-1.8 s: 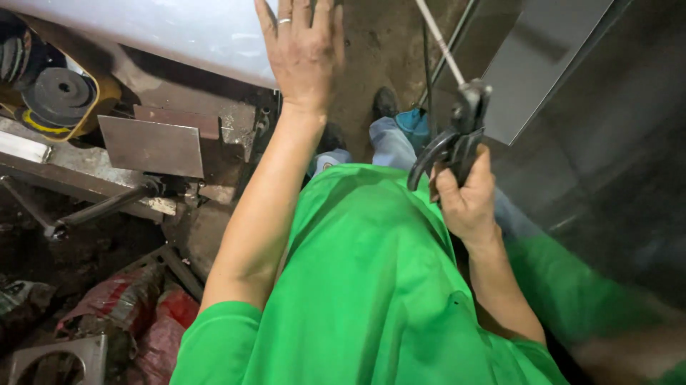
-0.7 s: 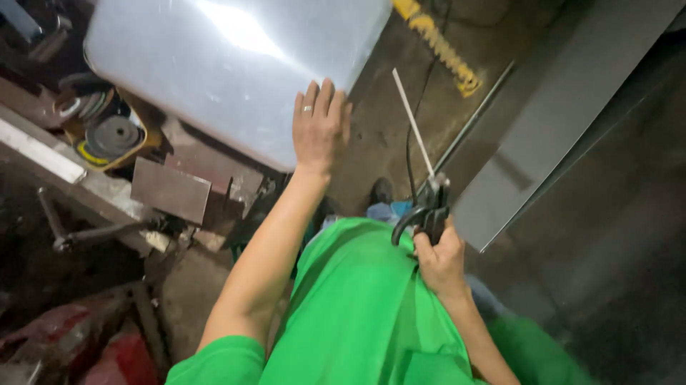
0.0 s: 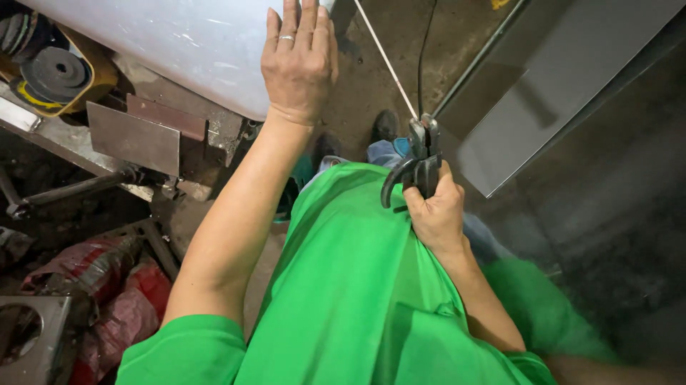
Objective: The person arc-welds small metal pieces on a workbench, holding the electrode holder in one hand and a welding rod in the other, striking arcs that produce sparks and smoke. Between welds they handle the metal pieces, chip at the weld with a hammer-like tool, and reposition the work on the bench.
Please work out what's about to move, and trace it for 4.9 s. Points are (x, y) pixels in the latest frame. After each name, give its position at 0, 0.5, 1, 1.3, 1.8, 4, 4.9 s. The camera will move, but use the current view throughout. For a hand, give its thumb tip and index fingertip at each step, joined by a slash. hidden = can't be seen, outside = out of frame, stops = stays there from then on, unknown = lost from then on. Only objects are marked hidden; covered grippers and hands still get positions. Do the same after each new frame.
black electrode holder with welding rod: (424, 160) (425, 158) (427, 155) (428, 154) (428, 152) (187, 94) (248, 69)
hammer with yellow handle: (499, 3) (499, 3) (499, 3) (499, 3) (499, 3) hidden (374, 63)
left hand: (325, 28)/(318, 8) (323, 33)/(324, 5) (324, 34)/(324, 6) (326, 31)/(325, 5) (326, 29)/(324, 3) (284, 104)/(276, 119) (278, 94)/(263, 101)
right hand: (411, 182)/(419, 170) (411, 181)/(419, 167) (413, 179)/(420, 167) (415, 178)/(419, 166) (416, 177)/(420, 163) outside (367, 68)/(378, 81)

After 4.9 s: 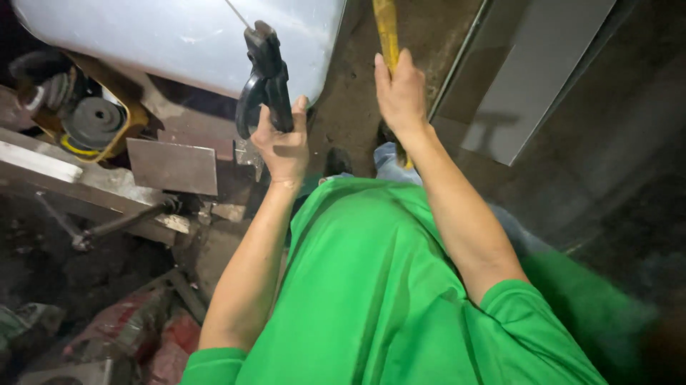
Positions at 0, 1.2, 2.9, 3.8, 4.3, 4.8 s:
black electrode holder with welding rod: (269, 80) (296, 91) (323, 103) (475, 88) (387, 58) (213, 44)
hammer with yellow handle: (390, 48) (449, 19) outside outside outside outside
left hand: (301, 98)/(288, 109) (323, 103)/(306, 129) (355, 114)/(343, 128) (328, 29)/(304, 8) (404, 128)/(390, 78) (294, 49)/(295, 69)
right hand: (383, 55)/(396, 66) (424, 34)/(434, 44) (369, 76)/(342, 22) (460, 121)/(460, 115) (396, 100)/(398, 78) unknown

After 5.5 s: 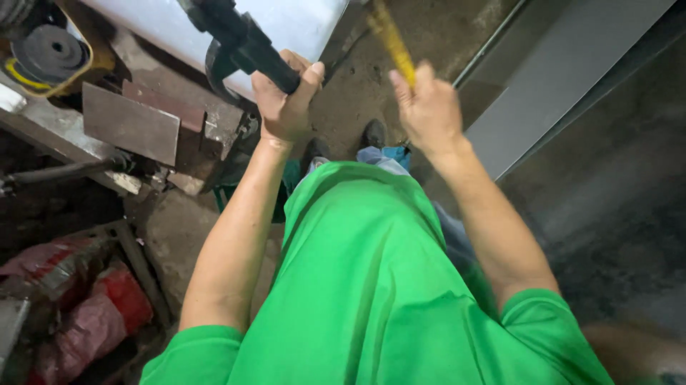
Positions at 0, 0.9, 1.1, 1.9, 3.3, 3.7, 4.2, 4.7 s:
black electrode holder with welding rod: (244, 45) (234, 30) (236, 35) (242, 38) (289, 66) (454, 131) (431, 162) (427, 156)
hammer with yellow handle: (399, 53) (376, 71) (392, 71) hidden (485, 26) stops
left hand: (319, 68)/(307, 86) (317, 65)/(302, 83) (317, 65)/(304, 82) (316, 66)/(306, 83) (350, 101)/(339, 115) (353, 125)/(340, 104) (322, 48)/(310, 21) (326, 43)/(315, 20)
right hand: (395, 74)/(418, 81) (358, 80)/(360, 88) (375, 73)/(379, 88) (415, 3)/(425, 13) unknown

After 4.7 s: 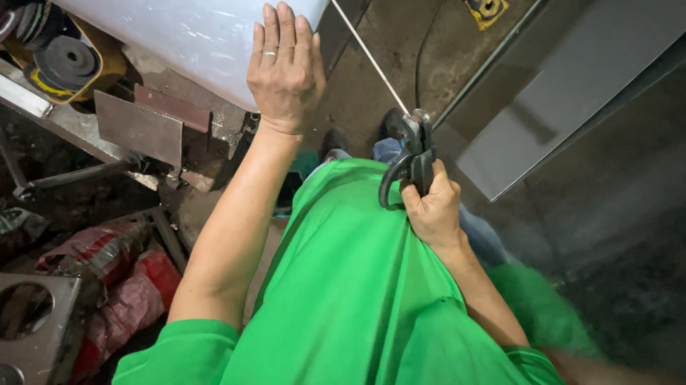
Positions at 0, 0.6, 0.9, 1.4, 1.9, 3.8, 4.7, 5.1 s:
black electrode holder with welding rod: (419, 155) (425, 152) (426, 155) (423, 157) (427, 157) (187, 80) (228, 60) (229, 64)
hammer with yellow handle: (485, 10) (485, 10) (485, 10) (485, 10) (485, 10) hidden (354, 106) (369, 100)
left hand: (311, 38)/(297, 15) (313, 35)/(303, 11) (315, 35)/(309, 20) (316, 34)/(309, 9) (320, 43)/(314, 22) (276, 103)/(269, 121) (296, 99)/(287, 113) (300, 104)/(288, 119)

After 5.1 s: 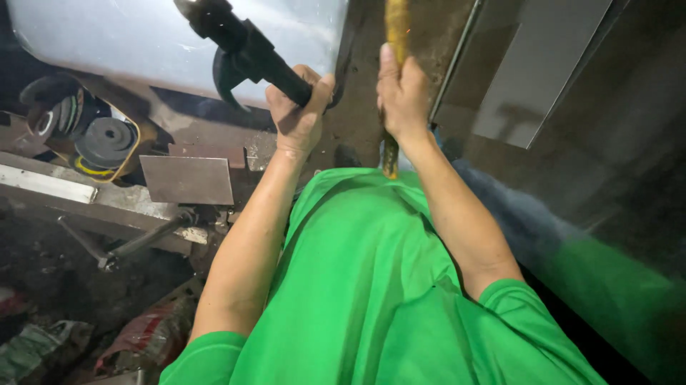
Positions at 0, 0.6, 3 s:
black electrode holder with welding rod: (252, 53) (241, 56) (394, 65)
hammer with yellow handle: (397, 53) (413, 43) outside
left hand: (329, 75)/(321, 96) (336, 77)/(328, 96) (400, 106)/(384, 90)
right hand: (387, 53)/(385, 78) (396, 51)/(395, 79) (375, 123)/(365, 87)

